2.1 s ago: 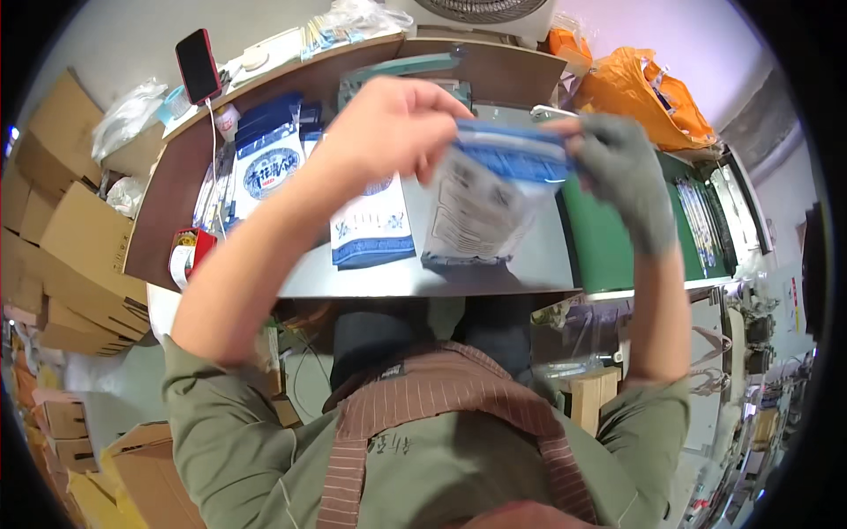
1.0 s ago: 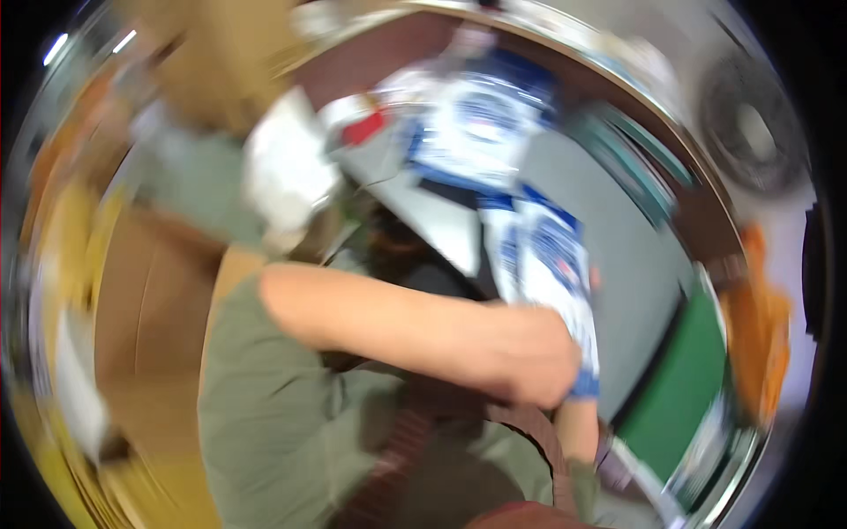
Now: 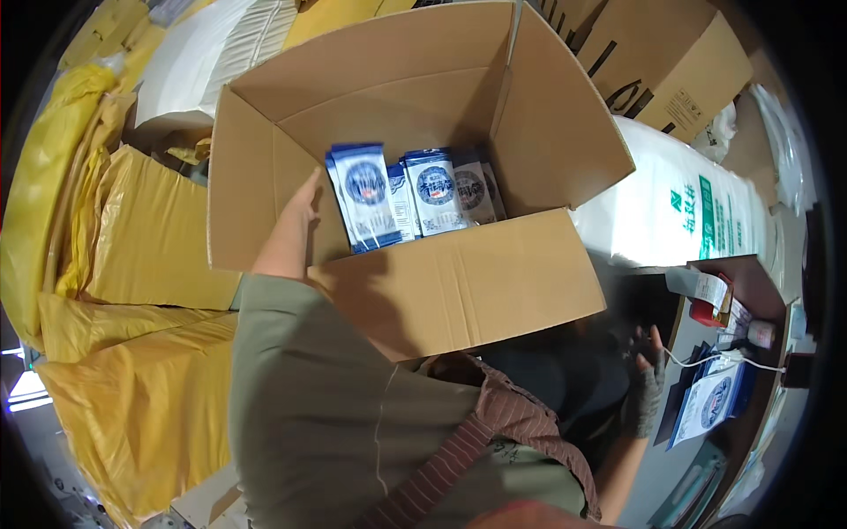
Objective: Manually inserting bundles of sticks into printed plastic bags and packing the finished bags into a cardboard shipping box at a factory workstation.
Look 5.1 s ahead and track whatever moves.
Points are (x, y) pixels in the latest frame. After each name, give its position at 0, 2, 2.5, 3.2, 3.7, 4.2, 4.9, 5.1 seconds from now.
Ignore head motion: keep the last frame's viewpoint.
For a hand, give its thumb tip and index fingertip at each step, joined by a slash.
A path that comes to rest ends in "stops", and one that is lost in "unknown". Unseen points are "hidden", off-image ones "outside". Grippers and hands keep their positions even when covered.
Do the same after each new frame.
blue and white printed plastic bag: (713, 401) (713, 401) (713, 401) (713, 401) (713, 401) (711, 402) (644, 480) (647, 475)
bundle of wrapped sticks: hidden outside outside outside outside outside outside (586, 527)
left hand: (328, 170)/(331, 173) outside outside/(622, 508) outside/(658, 522) (594, 493)/(601, 487) (682, 399)/(689, 396) (601, 483)/(607, 490) (612, 489)/(617, 490)
right hand: (641, 359)/(652, 325) outside outside outside (618, 512)/(613, 502) (622, 511)/(615, 504) (609, 496)/(615, 494) (604, 488)/(605, 489)

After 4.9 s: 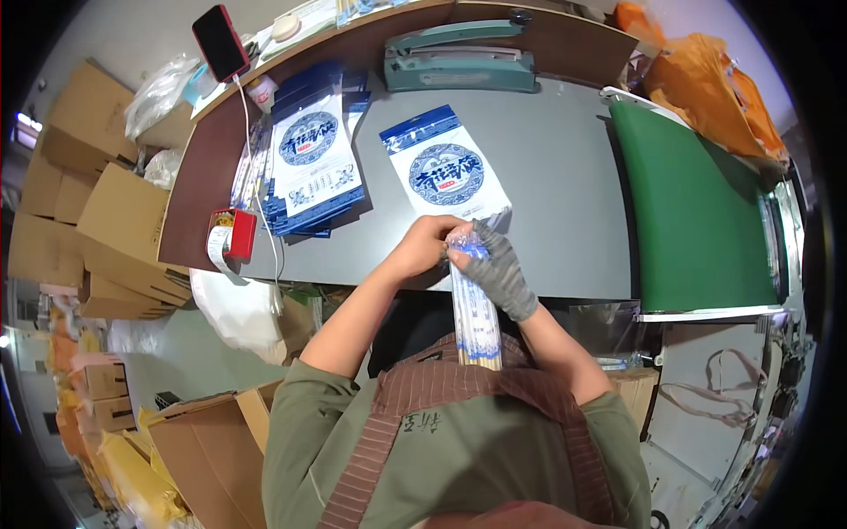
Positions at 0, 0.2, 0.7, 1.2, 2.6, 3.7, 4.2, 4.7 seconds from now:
blue and white printed plastic bag: (447, 176) (433, 183) (448, 193) (488, 219) (452, 160) stops
bundle of wrapped sticks: hidden hidden (757, 241) (757, 241) (743, 223) (625, 150) (467, 305) (448, 293)
left hand: (461, 253)/(475, 230) (461, 237)/(462, 226) (451, 281)/(454, 250) (436, 275)/(440, 257) (466, 243)/(473, 206) (597, 244)/(578, 133) (510, 314)/(510, 303) (318, 205)/(312, 200)
right hand: (453, 257)/(458, 238) (462, 251)/(473, 234) (496, 272)/(510, 236) (536, 279)/(529, 245) (720, 221)/(748, 218) (584, 194)/(610, 144) (495, 244)/(496, 233) (482, 238)/(484, 244)

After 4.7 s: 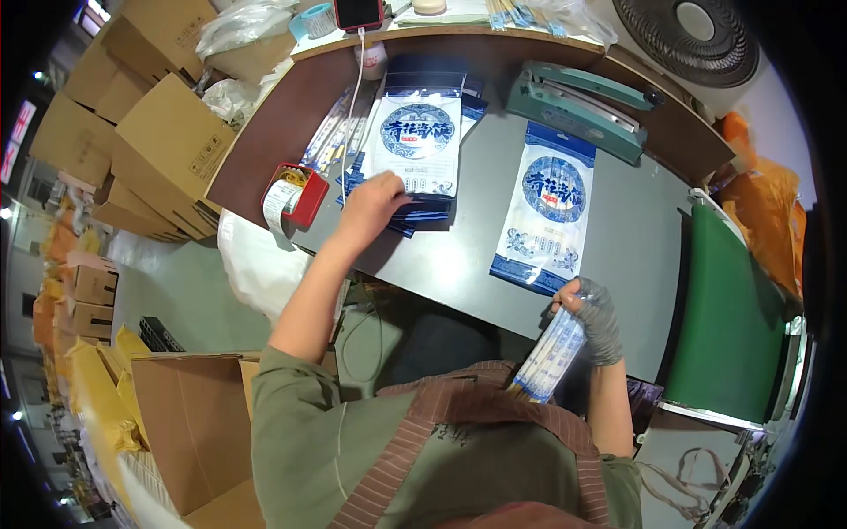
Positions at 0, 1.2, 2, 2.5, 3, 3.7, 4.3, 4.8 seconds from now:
blue and white printed plastic bag: (417, 138) (498, 192) (513, 233) (593, 255) (585, 249) (580, 327) (696, 247) (672, 137)
bundle of wrapped sticks: (552, 350) (610, 391) (593, 409) (600, 416) (590, 396) (544, 424) hidden hidden
left hand: (405, 199)/(400, 190) (503, 278)/(507, 254) (493, 300)/(491, 292) (556, 319)/(566, 307) (576, 307)/(582, 302) (532, 405)/(544, 402) (749, 274)/(752, 248) (655, 111)/(659, 100)
right hand: (566, 295)/(561, 299) (607, 332)/(600, 332) (598, 338)/(590, 338) (563, 333)/(564, 325) (581, 316)/(582, 306) (539, 409)/(539, 392) (756, 278)/(748, 241) (758, 194)/(760, 165)

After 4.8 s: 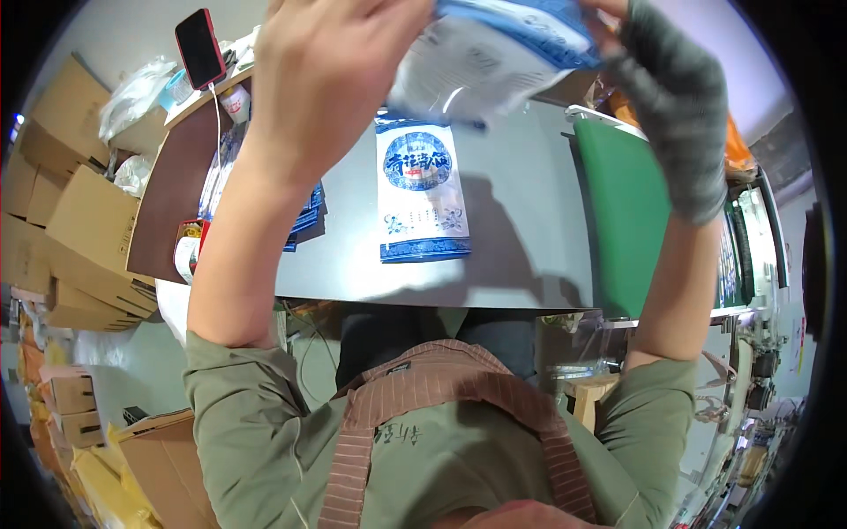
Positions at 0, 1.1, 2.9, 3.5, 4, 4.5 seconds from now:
blue and white printed plastic bag: (420, 181) (354, 283) hidden hidden hidden hidden
blue and white printed plastic bag: (483, 60) (376, 295) hidden hidden hidden hidden
bundle of wrapped sticks: (729, 262) hidden (662, 244) (582, 220) (487, 194) (421, 305)
left hand: (422, 42)/(422, 31) (417, 386)/(387, 349) (410, 337)/(413, 293) (593, 177)/(595, 185) (490, 250)/(485, 162) (405, 293)/(409, 281)
right hand: (590, 62)/(579, 32) (405, 243)/(398, 253) (702, 250)/(711, 245) (574, 228)/(606, 194) (466, 216)/(517, 133) (395, 249)/(394, 249)

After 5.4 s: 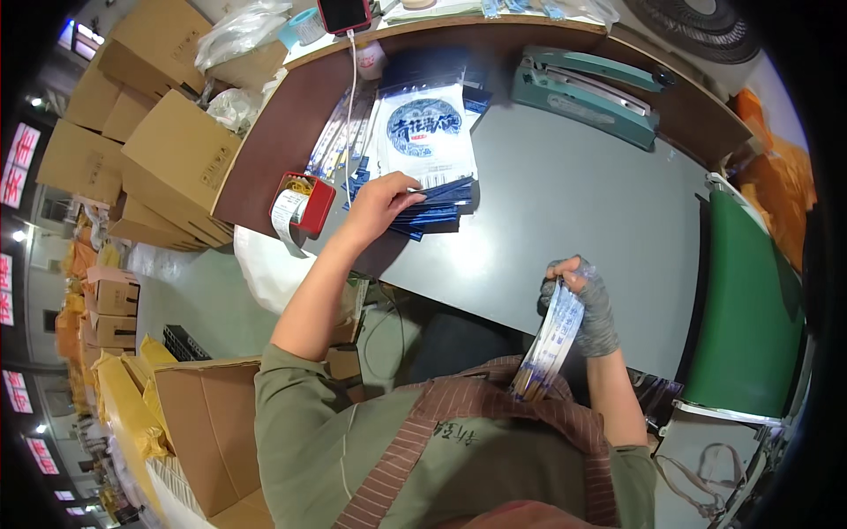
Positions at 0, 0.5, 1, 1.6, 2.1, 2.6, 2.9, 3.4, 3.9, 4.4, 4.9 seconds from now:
blue and white printed plastic bag: (425, 130) (504, 193) (536, 217) (569, 262) (581, 292) (642, 258) (630, 165) (585, 241) (567, 189) (559, 173) (560, 175)
bundle of wrapped sticks: (552, 337) (577, 366) (550, 353) (536, 371) (533, 389) hidden hidden hidden hidden hidden hidden
bundle of wrapped sticks: hidden hidden hidden hidden hidden (793, 369) (793, 369) (793, 369) (793, 369) (793, 369) (783, 343)
left hand: (416, 199)/(416, 188) (539, 245)/(536, 240) (537, 285)/(547, 273) (519, 341)/(531, 314) (511, 365)/(521, 355) (644, 208)/(676, 175) (621, 77)/(651, 65) (529, 308)/(545, 294) (579, 289)/(598, 242) (605, 251)/(612, 225) (600, 285)/(617, 252)
right hand: (569, 276)/(560, 275) (610, 307)/(595, 300) (550, 298)/(546, 282) (552, 376)/(578, 339) (573, 377)/(582, 346) (738, 257)/(719, 229) (729, 142)/(702, 114) (712, 301)/(720, 282) unknown

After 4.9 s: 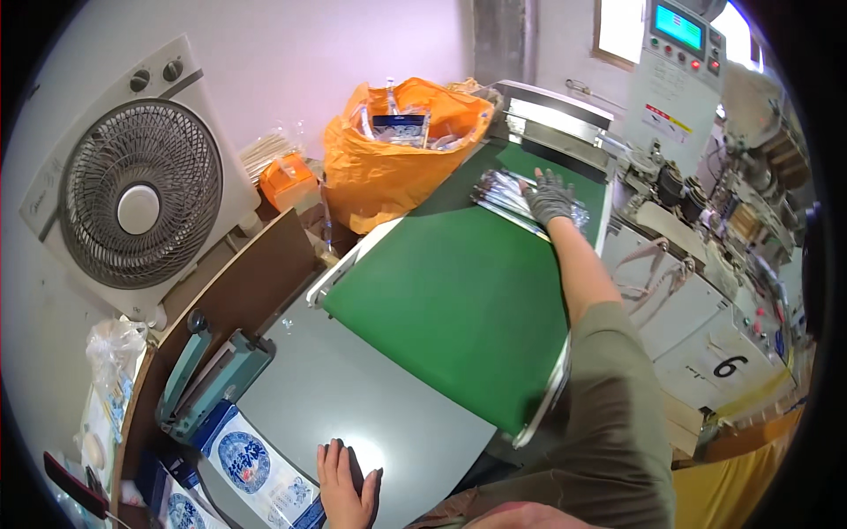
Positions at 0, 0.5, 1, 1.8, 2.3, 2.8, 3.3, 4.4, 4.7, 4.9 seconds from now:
blue and white printed plastic bag: (185, 513) (185, 513) (185, 513) (191, 520) (245, 516) (282, 507) outside (296, 517) (216, 486) (253, 470)
bundle of wrapped sticks: (527, 204) (407, 388) outside outside outside outside outside hidden hidden hidden
left hand: (371, 476)/(344, 451) (398, 471)/(362, 440) (404, 480)/(347, 448) outside outside outside/(343, 528) outside outside outside/(228, 528) (303, 525)/(290, 507)
right hand: (517, 184)/(537, 170) (431, 372)/(403, 330) (347, 510)/(318, 428) outside outside outside outside (219, 499)/(206, 495) (287, 514)/(259, 503) (329, 488)/(307, 481)

